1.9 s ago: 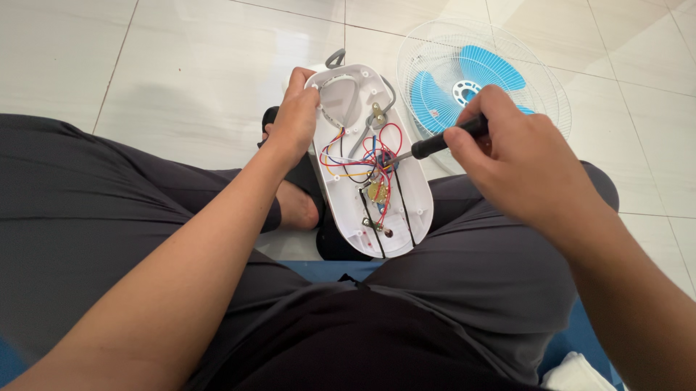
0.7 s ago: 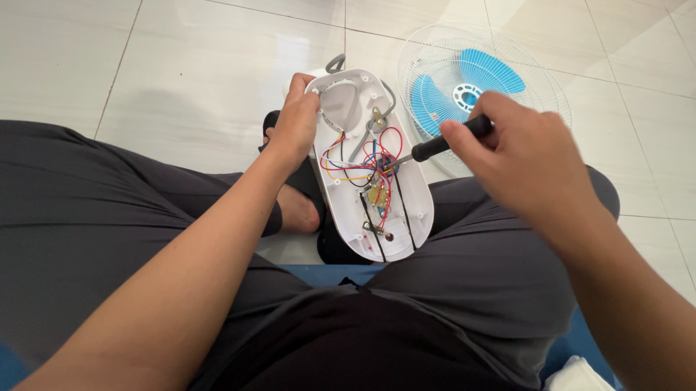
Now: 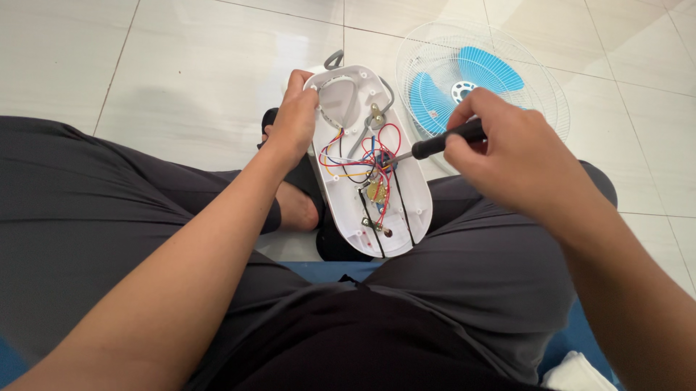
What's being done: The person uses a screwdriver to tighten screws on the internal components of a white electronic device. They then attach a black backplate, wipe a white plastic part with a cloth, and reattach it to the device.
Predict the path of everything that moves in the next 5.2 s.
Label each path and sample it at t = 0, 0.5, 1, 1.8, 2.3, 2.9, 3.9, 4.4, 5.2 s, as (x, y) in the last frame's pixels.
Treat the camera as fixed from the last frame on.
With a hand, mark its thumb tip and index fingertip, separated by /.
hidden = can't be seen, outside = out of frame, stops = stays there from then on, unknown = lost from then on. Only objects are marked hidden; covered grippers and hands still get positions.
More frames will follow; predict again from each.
black-handled screwdriver: (431, 146) (430, 147) (433, 148) (432, 157) (430, 175) (424, 133) (437, 122) (429, 124) (427, 134)
white fan body with open wired base: (369, 161) (368, 161) (368, 162) (368, 163) (369, 162) (370, 160) (388, 169) stops
left hand: (312, 98)/(318, 88) (312, 97)/(318, 87) (312, 99)/(317, 90) (312, 99)/(317, 89) (313, 98)/(319, 87) (310, 98)/(318, 89) (343, 94)/(343, 88) (360, 67)/(373, 86) (369, 94)/(371, 82)
right hand: (444, 135)/(450, 129) (446, 152)/(458, 131) (435, 139)/(451, 116) (447, 157)/(466, 157) (427, 194)/(410, 169) (423, 150)/(407, 126) (450, 131)/(446, 113) (438, 117)/(445, 120) (424, 113)/(451, 121)

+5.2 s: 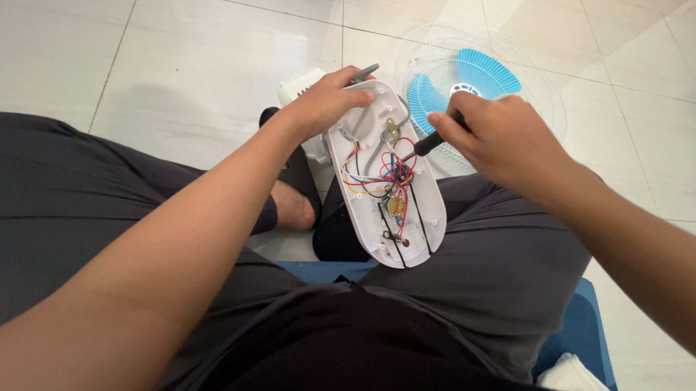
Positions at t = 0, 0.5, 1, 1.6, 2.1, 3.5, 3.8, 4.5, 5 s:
black-handled screwdriver: (431, 141) (438, 155) (444, 161) (437, 142) (437, 142) (432, 154) (439, 147) (438, 127) (438, 126)
right hand: (429, 120)/(455, 128) (439, 160)/(438, 144) (445, 177)/(428, 159) (444, 160)/(432, 143) (444, 161)/(426, 139) (432, 171)/(415, 147) (436, 164)/(428, 141) (448, 126)/(458, 121) (450, 124)/(471, 106)

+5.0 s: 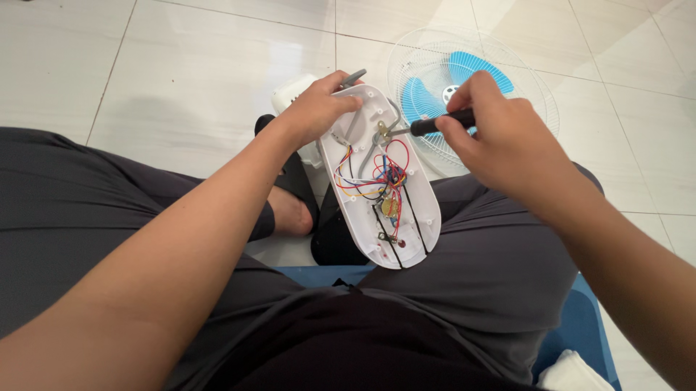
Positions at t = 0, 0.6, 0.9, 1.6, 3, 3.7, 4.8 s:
black-handled screwdriver: (428, 126) (431, 125) (434, 124) (432, 130) (435, 139) (432, 135) (430, 132)
right hand: (440, 124)/(460, 106) (441, 114)/(456, 117) (451, 124)/(466, 107) (446, 123)/(466, 121) (450, 146)/(469, 142) (445, 141)/(466, 138) (449, 134)/(473, 137)

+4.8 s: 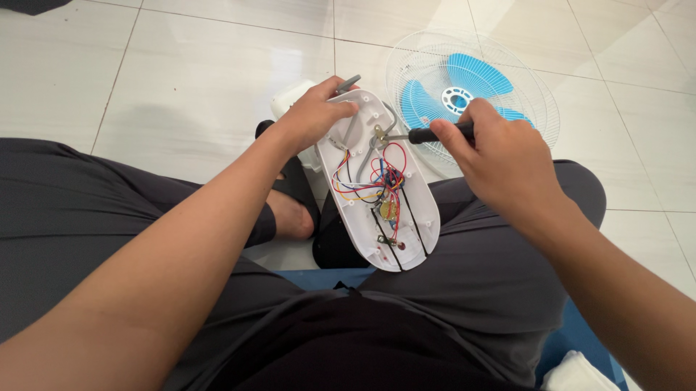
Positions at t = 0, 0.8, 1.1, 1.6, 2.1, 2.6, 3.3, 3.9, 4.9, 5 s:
left hand: (355, 106)/(355, 95) (355, 107)/(357, 95) (356, 106)/(356, 95) (354, 105)/(354, 94) (353, 106)/(353, 95) (354, 105)/(355, 94) (354, 107)/(354, 95) (339, 114)/(352, 93) stops
right hand: (444, 136)/(468, 138) (437, 136)/(460, 130) (443, 147)/(464, 143) (437, 142)/(459, 131) (433, 154)/(456, 142) (431, 154)/(451, 134) (438, 148)/(466, 157) (448, 144)/(465, 156) (446, 147)/(465, 148) (435, 152)/(464, 120)

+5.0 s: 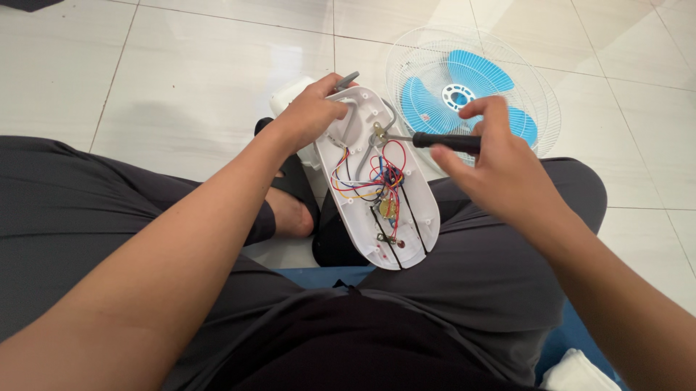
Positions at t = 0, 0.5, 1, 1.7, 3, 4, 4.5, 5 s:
right hand: (438, 151)/(467, 119) (441, 145)/(463, 133) (452, 143)/(463, 148) (440, 138)/(460, 123) (439, 129)/(461, 132) (438, 124)/(461, 128) (436, 129)/(458, 141) (446, 122)/(466, 133)

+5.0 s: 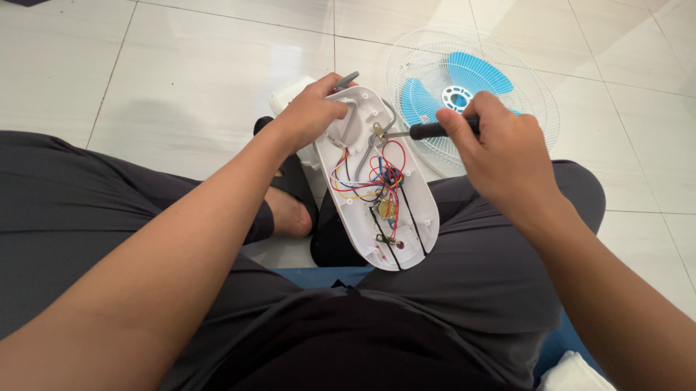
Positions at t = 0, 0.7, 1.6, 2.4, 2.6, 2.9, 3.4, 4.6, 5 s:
black-handled screwdriver: (427, 130) (427, 135) (426, 131) (428, 128) (429, 129) (428, 133) (428, 134) (419, 147) (420, 150)
right hand: (447, 123)/(467, 134) (443, 122)/(464, 136) (428, 134)/(453, 121) (447, 122)/(469, 129) (437, 126)/(459, 114) (441, 129)/(462, 145) (444, 135)/(469, 144) (419, 160)/(406, 135) (418, 162)/(405, 136)

